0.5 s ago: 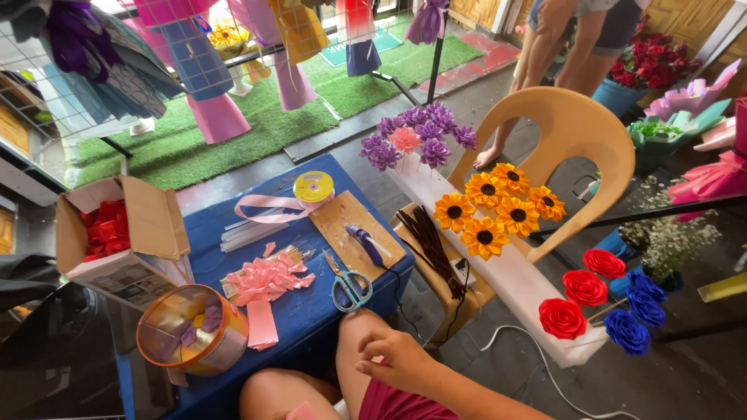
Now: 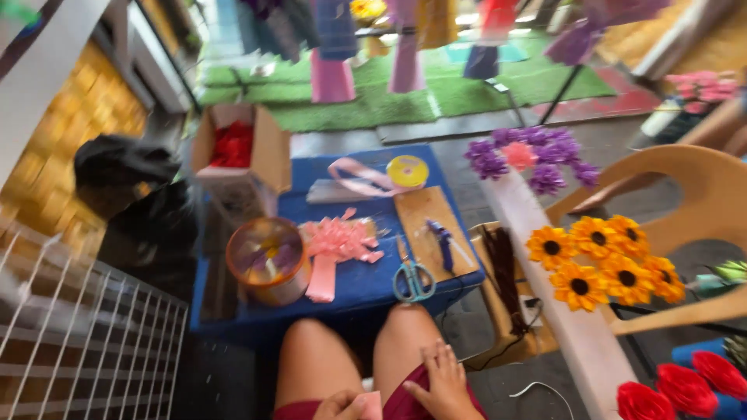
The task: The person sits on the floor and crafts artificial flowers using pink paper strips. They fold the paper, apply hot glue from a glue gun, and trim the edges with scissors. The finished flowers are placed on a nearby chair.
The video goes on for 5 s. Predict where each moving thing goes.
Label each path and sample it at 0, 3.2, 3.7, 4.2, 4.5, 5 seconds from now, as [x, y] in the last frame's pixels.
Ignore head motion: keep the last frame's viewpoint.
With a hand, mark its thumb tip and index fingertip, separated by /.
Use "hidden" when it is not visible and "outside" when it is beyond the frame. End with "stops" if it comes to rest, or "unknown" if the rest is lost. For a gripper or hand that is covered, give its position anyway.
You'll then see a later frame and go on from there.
blue hot glue gun: [442, 240] [442, 240] [442, 240] [449, 231] [472, 301] [450, 335]
small folded pink ribbon piece: [369, 406] hidden [339, 366] [357, 333] [374, 315] [379, 314]
right hand: [405, 386]/[423, 346] [410, 349]/[413, 345] [443, 286]/[467, 275] [442, 242]/[444, 250] [458, 317]/[461, 314] [442, 353]/[449, 334]

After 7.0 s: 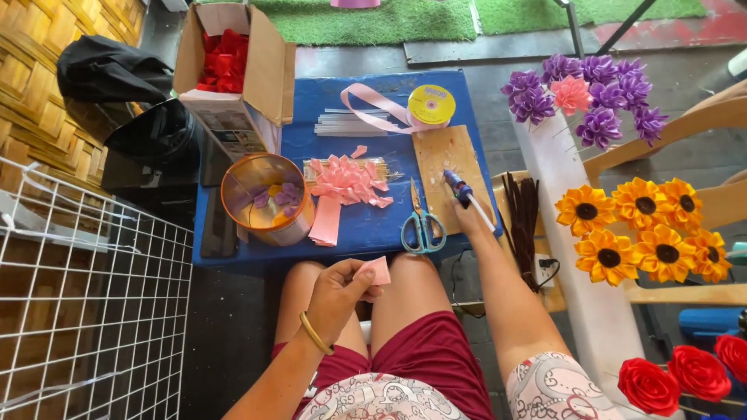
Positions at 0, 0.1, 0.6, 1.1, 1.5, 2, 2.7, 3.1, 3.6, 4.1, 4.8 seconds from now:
blue hot glue gun: [459, 189] [459, 192] [462, 195] [462, 195] [462, 195] [462, 195] [462, 195] [462, 195] [462, 195] [462, 195] [473, 209]
small folded pink ribbon piece: [376, 272] [377, 276] [390, 292] [390, 305] [391, 308] [396, 310] [395, 318] [400, 317] [402, 315] [373, 300] [366, 291]
left hand: [373, 271]/[378, 269] [372, 276]/[377, 278] [389, 289]/[395, 293] [388, 302]/[392, 306] [391, 307]/[395, 309] [397, 316]/[400, 314] [407, 325]/[406, 321] [399, 325]/[401, 319] [402, 321]/[403, 317] [370, 301]/[370, 300] [362, 291]/[363, 288]
right hand: [450, 197]/[461, 202] [446, 203]/[457, 195] [422, 306]/[428, 303] [410, 320]/[410, 322] [408, 319]/[408, 323] [409, 315]/[417, 318] [404, 319]/[410, 326] [405, 321]/[419, 334] [407, 320]/[422, 333] [452, 233]/[468, 226] [462, 222]/[461, 223]

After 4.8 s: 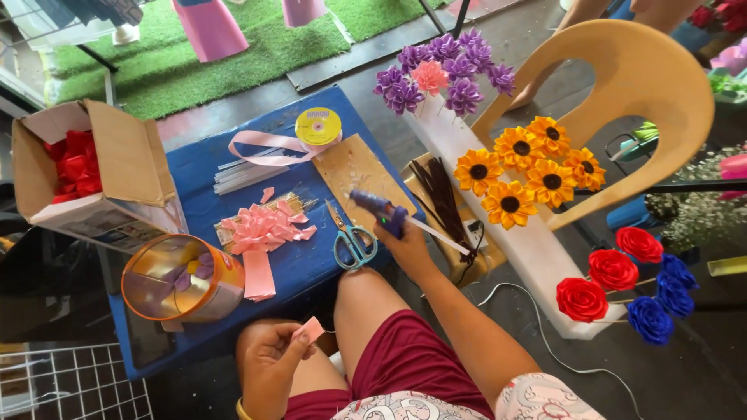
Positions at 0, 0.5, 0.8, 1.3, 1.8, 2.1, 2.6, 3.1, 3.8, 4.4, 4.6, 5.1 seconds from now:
blue hot glue gun: [382, 211] [390, 308] [380, 331] [378, 331] [387, 302] [397, 210] [373, 193] stops
small folded pink ribbon piece: [309, 330] [316, 327] [308, 333] [303, 336] [298, 332] [297, 328] [296, 319] [316, 353] [315, 406] outside outside outside
left hand: [305, 333]/[307, 328] [313, 332]/[312, 325] [305, 338]/[307, 330] [302, 339]/[303, 332] [296, 337]/[296, 330] [295, 330]/[294, 323] [293, 324]/[294, 313] [307, 354]/[316, 346] [315, 407]/[319, 387] outside/[325, 418] outside outside
right hand: [376, 227]/[378, 228] [392, 331]/[392, 315] [381, 349]/[385, 342] [385, 343]/[386, 332] [400, 319]/[405, 307] [395, 220]/[401, 222] [367, 207]/[380, 197] [357, 293]/[347, 293] [327, 406]/[334, 416] outside outside outside

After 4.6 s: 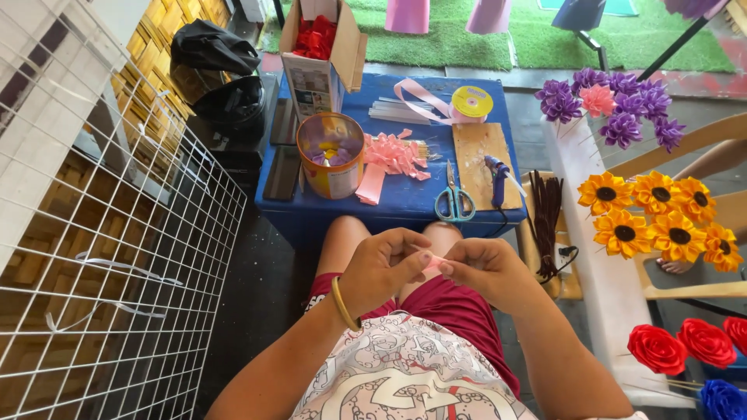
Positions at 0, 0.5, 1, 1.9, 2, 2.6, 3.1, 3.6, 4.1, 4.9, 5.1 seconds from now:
teal-handled scissors: [453, 196] [453, 196] [453, 196] [453, 196] [453, 196] [447, 199] [464, 253] [445, 258] [458, 259] [452, 198] [450, 193]
small folded pink ribbon piece: [432, 264] [430, 266] [429, 268] [398, 264] [397, 252] [396, 216] [396, 210] [417, 228] [415, 225] [368, 239] [370, 232]
left hand: [428, 256]/[434, 247] [420, 257]/[426, 258] [429, 262]/[435, 263] [403, 264]/[407, 268] [404, 253]/[410, 257] [396, 212]/[403, 219] [403, 208]/[403, 217] [427, 226]/[423, 236] [421, 223]/[420, 226] [378, 236]/[377, 231] [380, 233]/[380, 228]
right hand: [441, 269]/[442, 279] [439, 273]/[443, 286] [442, 267]/[421, 266] [474, 209]/[466, 223] [487, 191]/[475, 205] [440, 212]/[458, 207] [465, 281]/[455, 241] [453, 287]/[431, 273] [454, 287]/[456, 274] [441, 203]/[457, 205] [435, 201]/[455, 197]

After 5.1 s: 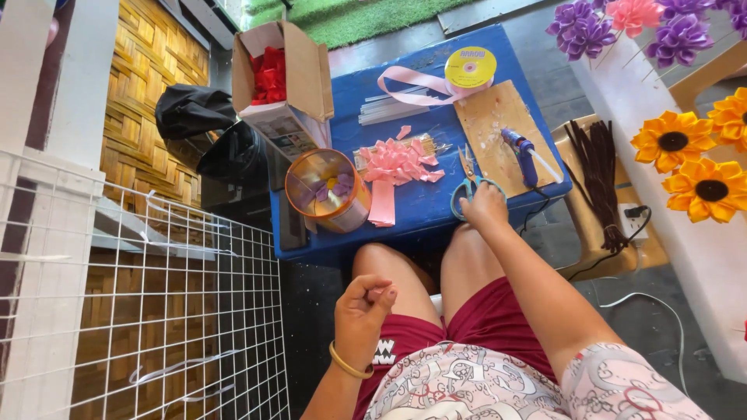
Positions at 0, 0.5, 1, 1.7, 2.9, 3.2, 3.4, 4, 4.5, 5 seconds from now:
small folded pink ribbon piece: [383, 293] [435, 302] [423, 309] [432, 305] hidden hidden hidden hidden hidden hidden
left hand: [394, 291]/[393, 285] [437, 303]/[435, 293] [414, 310]/[417, 304] [424, 302]/[424, 295] [362, 280]/[373, 304] [434, 308]/[433, 295] [463, 342]/[459, 333] [437, 347]/[457, 344] [431, 327]/[435, 331] [426, 369]/[445, 359]
right hand: [460, 199]/[482, 187] [437, 303]/[445, 313] [445, 306]/[434, 317] [441, 303]/[435, 311] [442, 208]/[444, 224] [490, 276]/[482, 336] [493, 302]/[480, 371] [492, 328]/[474, 386] [497, 355]/[470, 403] [499, 335]/[478, 402]

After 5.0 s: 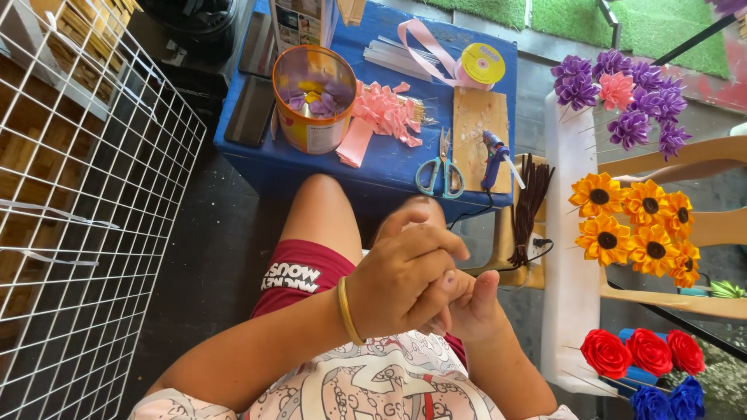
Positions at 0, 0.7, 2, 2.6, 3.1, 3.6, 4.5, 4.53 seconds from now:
left hand: [450, 272]/[451, 275] [472, 285]/[477, 272] [469, 286]/[486, 277] [480, 291]/[497, 287] [462, 245]/[461, 299] [445, 246]/[427, 284] [327, 296]/[323, 281] [336, 276]/[335, 262]
right hand: [494, 273]/[444, 328] [483, 269]/[436, 324] [484, 287]/[445, 327] [471, 282]/[435, 324] [455, 282]/[428, 332] [418, 300]/[416, 338] [473, 287]/[483, 263] [469, 282]/[480, 260]

